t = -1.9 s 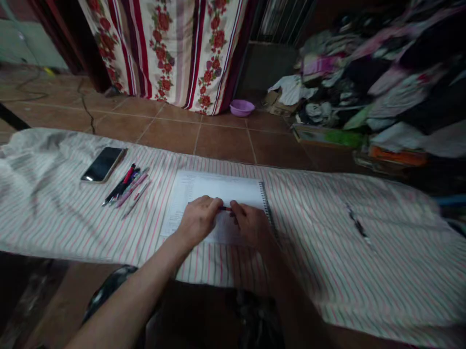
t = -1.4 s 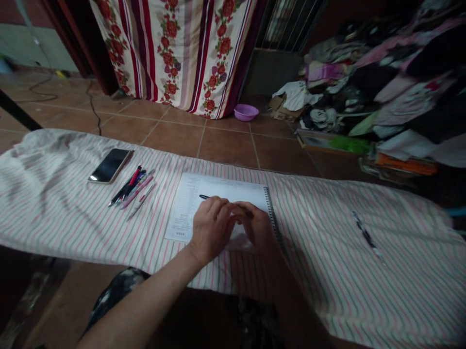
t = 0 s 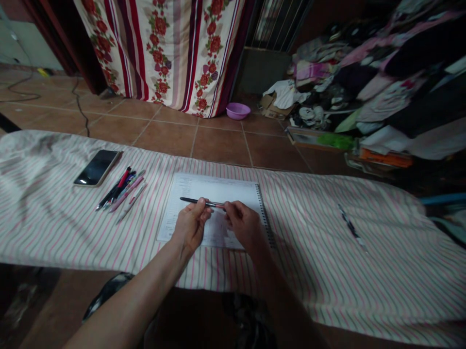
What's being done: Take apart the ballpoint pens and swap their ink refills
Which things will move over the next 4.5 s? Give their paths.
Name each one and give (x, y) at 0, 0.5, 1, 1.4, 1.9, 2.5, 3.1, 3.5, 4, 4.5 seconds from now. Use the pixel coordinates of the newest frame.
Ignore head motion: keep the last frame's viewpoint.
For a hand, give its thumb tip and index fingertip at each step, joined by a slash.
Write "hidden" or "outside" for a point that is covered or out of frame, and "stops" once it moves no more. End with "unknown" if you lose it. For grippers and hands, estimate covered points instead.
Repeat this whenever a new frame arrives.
black pen barrel: (195, 201) (193, 199) (195, 200) (192, 198) (195, 200) (192, 201) (193, 200) (193, 198) (203, 199) (213, 202)
copper-colored pen end piece: (221, 206) (219, 206) (220, 207) (216, 204) (218, 207) (216, 206) (218, 209) (219, 205) (226, 199) (236, 197)
left hand: (204, 198)/(204, 204) (200, 198)/(202, 200) (204, 199)/(203, 203) (199, 198)/(199, 199) (203, 199)/(202, 202) (198, 199)/(198, 200) (200, 200)/(201, 201) (204, 198)/(203, 200) (217, 200)/(218, 195) (223, 208)/(220, 196)
right hand: (225, 203)/(221, 212) (223, 200)/(218, 202) (225, 202)/(219, 212) (218, 207)/(218, 198) (220, 201)/(213, 213) (215, 207)/(214, 208) (217, 207)/(216, 212) (218, 205)/(216, 208) (228, 200)/(229, 194) (239, 195)/(242, 186)

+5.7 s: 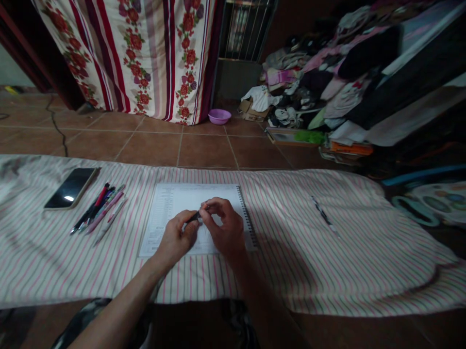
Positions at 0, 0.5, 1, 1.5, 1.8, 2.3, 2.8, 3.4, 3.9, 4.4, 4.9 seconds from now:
left hand: (200, 225)/(203, 216) (193, 215)/(197, 209) (190, 215)/(195, 209) (192, 215)/(199, 206) (193, 217)/(198, 207) (196, 218)/(200, 210) (197, 218)/(199, 209) (195, 217)/(198, 215) (192, 217)/(194, 216) (194, 217)/(196, 219) (195, 222)/(196, 217)
right hand: (204, 211)/(206, 207) (198, 219)/(195, 212) (197, 220)/(192, 215) (200, 220)/(189, 213) (200, 221)/(189, 215) (209, 212)/(202, 206) (213, 203)/(208, 205) (211, 206)/(203, 202) (210, 203)/(208, 195) (207, 207)/(204, 208) (205, 206)/(208, 212)

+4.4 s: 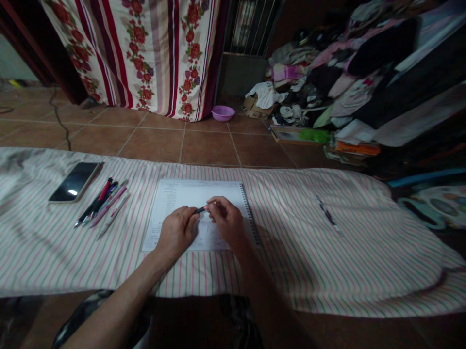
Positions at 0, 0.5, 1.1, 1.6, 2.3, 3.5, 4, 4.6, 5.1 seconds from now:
left hand: (197, 214)/(199, 216) (198, 219)/(199, 214) (194, 213)/(195, 210) (194, 211)/(195, 208) (199, 209)/(200, 205) (197, 208)/(196, 210) stops
right hand: (211, 204)/(207, 205) (209, 203)/(211, 209) (208, 200)/(210, 205) (210, 199)/(212, 192) (211, 198)/(213, 202) (213, 198)/(213, 197) (212, 203)/(210, 202) (215, 199)/(215, 197) (219, 197)/(219, 192)

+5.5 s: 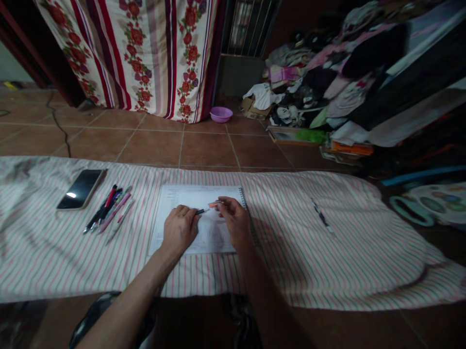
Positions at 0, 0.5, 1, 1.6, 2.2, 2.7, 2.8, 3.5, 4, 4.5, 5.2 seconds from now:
copper-colored pen end piece: (215, 204) (214, 205) (212, 205) (210, 210) (214, 206) (206, 211) (205, 211) (208, 211) stops
left hand: (199, 216)/(198, 217) (199, 216)/(198, 217) (199, 216)/(198, 218) (197, 214)/(197, 215) (194, 212)/(195, 212) (193, 215)/(194, 212) (193, 215)/(194, 211) (195, 212)/(195, 214) (195, 215)/(200, 203) (195, 216)/(202, 202) (197, 217)/(204, 205)
right hand: (219, 203)/(219, 200) (218, 203)/(217, 200) (216, 203)/(216, 202) (208, 210)/(206, 209) (214, 209)/(207, 202) (205, 214)/(198, 206) (204, 213)/(198, 206) stops

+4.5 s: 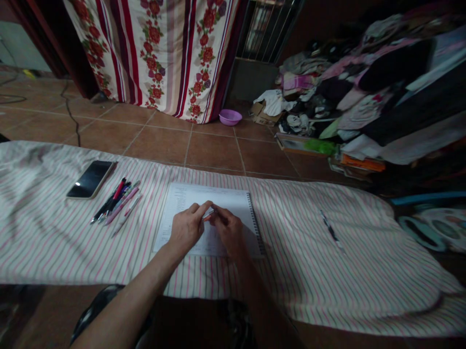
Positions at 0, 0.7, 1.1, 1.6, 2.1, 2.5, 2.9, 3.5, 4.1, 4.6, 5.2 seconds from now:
black pen barrel: hidden hidden hidden (206, 211) (207, 212) (208, 212) (207, 212) (206, 217) (205, 223) (209, 215) (186, 217)
copper-colored pen end piece: (217, 214) (217, 213) (215, 213) (220, 207) (220, 207) (220, 208) (219, 208) (218, 211) (219, 217) (219, 216) (214, 225)
left hand: (203, 217)/(210, 204) (204, 218)/(212, 206) (203, 219)/(210, 208) (207, 218)/(212, 212) (208, 219)/(212, 211) (208, 217)/(212, 210) (208, 218)/(211, 210) (207, 220)/(209, 215) (206, 225)/(203, 225) (202, 217)/(205, 217) (202, 224)/(204, 226)
right hand: (213, 215)/(209, 205) (214, 213)/(209, 208) (211, 215)/(207, 208) (225, 206)/(224, 202) (226, 205)/(223, 205) (223, 206)/(223, 205) (223, 206)/(223, 206) (222, 209)/(220, 207) (218, 214)/(216, 213) (217, 218)/(215, 213) (212, 225)/(209, 224)

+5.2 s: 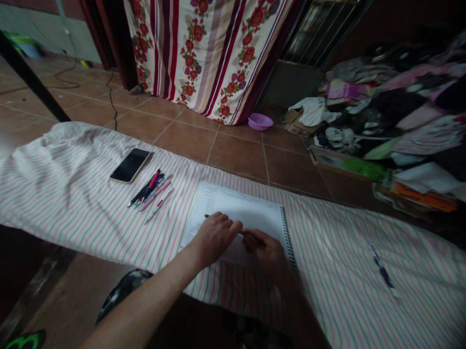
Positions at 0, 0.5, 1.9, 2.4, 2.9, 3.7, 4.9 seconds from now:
black pen barrel: (217, 221) (225, 215) (237, 214) (226, 208) (222, 210) (219, 209) (216, 209)
copper-colored pen end piece: (245, 236) hidden (251, 221) (249, 220) (246, 220) (246, 220) (254, 219)
left hand: (234, 233)/(236, 235) (241, 227)/(242, 227) (245, 219)/(245, 215) (235, 207)/(231, 209) (227, 206)/(227, 214) (221, 207)/(222, 214) (216, 206)/(219, 210)
right hand: (244, 235)/(239, 233) (246, 226)/(241, 225) (249, 224)/(248, 216) (251, 221)/(248, 218) (248, 223)/(248, 218) (249, 222)/(247, 219) (261, 221)/(258, 216)

